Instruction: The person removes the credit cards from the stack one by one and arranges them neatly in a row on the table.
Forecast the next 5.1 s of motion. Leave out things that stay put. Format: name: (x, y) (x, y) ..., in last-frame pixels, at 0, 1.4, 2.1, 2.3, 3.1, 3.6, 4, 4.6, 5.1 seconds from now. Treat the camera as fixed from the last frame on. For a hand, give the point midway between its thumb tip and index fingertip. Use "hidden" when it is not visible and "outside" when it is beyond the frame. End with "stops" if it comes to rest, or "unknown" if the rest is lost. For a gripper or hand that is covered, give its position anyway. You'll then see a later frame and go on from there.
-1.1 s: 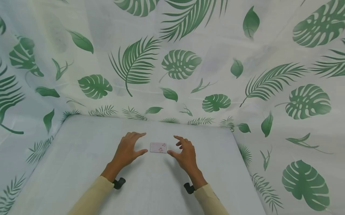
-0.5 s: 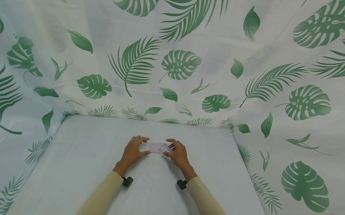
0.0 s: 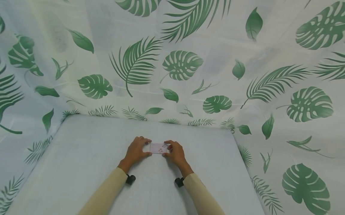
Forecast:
pale pink floral card: (158, 148) (149, 148) (133, 153) (128, 154) (114, 158) (111, 159) stops
left hand: (158, 147) (148, 147) (132, 151) (127, 152) (113, 156) (110, 157) (109, 158) (111, 156) (124, 151)
right hand: (170, 148) (160, 149) (146, 153) (142, 154) (129, 158) (125, 159) (124, 160) (128, 158) (143, 153)

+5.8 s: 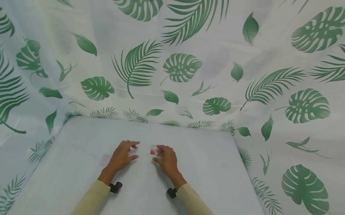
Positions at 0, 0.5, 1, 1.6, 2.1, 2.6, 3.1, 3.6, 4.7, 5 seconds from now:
white card with red circle: (157, 150) (157, 150) (158, 150) (159, 150) (159, 149) (156, 150) (151, 152) (145, 154) (134, 159) (134, 160)
left hand: (145, 149) (153, 149) (157, 148) (159, 149) (159, 148) (155, 148) (150, 150) (144, 153) (133, 157) (132, 158)
right hand: (161, 152) (167, 151) (170, 150) (170, 151) (171, 150) (167, 150) (162, 153) (157, 155) (147, 159) (146, 161)

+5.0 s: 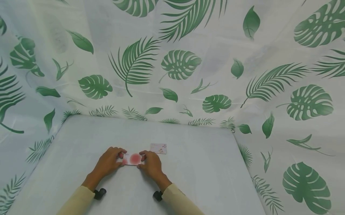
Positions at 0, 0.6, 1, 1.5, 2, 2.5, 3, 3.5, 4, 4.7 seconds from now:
left hand: (132, 157) (131, 158) (132, 157) (139, 153) (147, 150) (153, 148) (157, 147) (158, 147) stops
right hand: (145, 160) (145, 160) (147, 159) (153, 155) (159, 151) (164, 149) (168, 149) stops

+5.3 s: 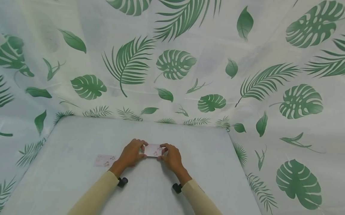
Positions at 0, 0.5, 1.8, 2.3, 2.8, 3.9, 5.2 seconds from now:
pale pink floral card: (153, 150) (151, 155) (149, 161) stops
left hand: (153, 150) (151, 155) (148, 161) (151, 156) (154, 149) (155, 148) (160, 148)
right hand: (166, 151) (163, 156) (161, 161) (164, 156) (167, 151) (167, 149) (173, 148)

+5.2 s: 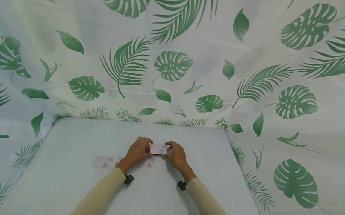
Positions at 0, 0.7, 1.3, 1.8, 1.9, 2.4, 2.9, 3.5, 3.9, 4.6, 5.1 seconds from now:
pale pink floral card: (158, 149) (165, 154) (168, 160) (168, 162) stops
red VIP card: (148, 149) (148, 149) (148, 149) (148, 149) (148, 149) (148, 149) (148, 149) (154, 150) (154, 149) (154, 148) (161, 148)
left hand: (158, 149) (164, 154) (166, 159) (167, 161) (167, 161) (162, 155) (157, 150) (154, 149) (153, 149) (154, 147) (160, 147)
right hand: (171, 149) (177, 155) (179, 160) (179, 162) (179, 162) (176, 155) (170, 150) (165, 149) (165, 149) (166, 147) (172, 147)

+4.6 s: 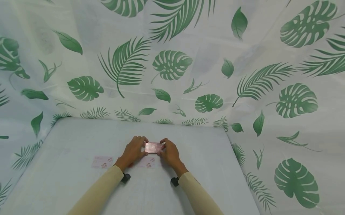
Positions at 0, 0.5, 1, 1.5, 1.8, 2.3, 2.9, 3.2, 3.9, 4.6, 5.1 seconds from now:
red VIP card: (153, 148) (160, 147) (167, 149) (173, 152) (177, 154) (181, 158) (186, 160) (187, 161) (188, 162) (186, 161) hidden
left hand: (154, 147) (160, 146) (166, 149) (172, 152) (175, 154) (180, 157) (184, 159) (186, 159) (186, 160) (178, 154) (168, 151)
right hand: (166, 147) (171, 147) (178, 149) (185, 153) (188, 155) (193, 157) (198, 160) (199, 161) (200, 161) (190, 155) (180, 151)

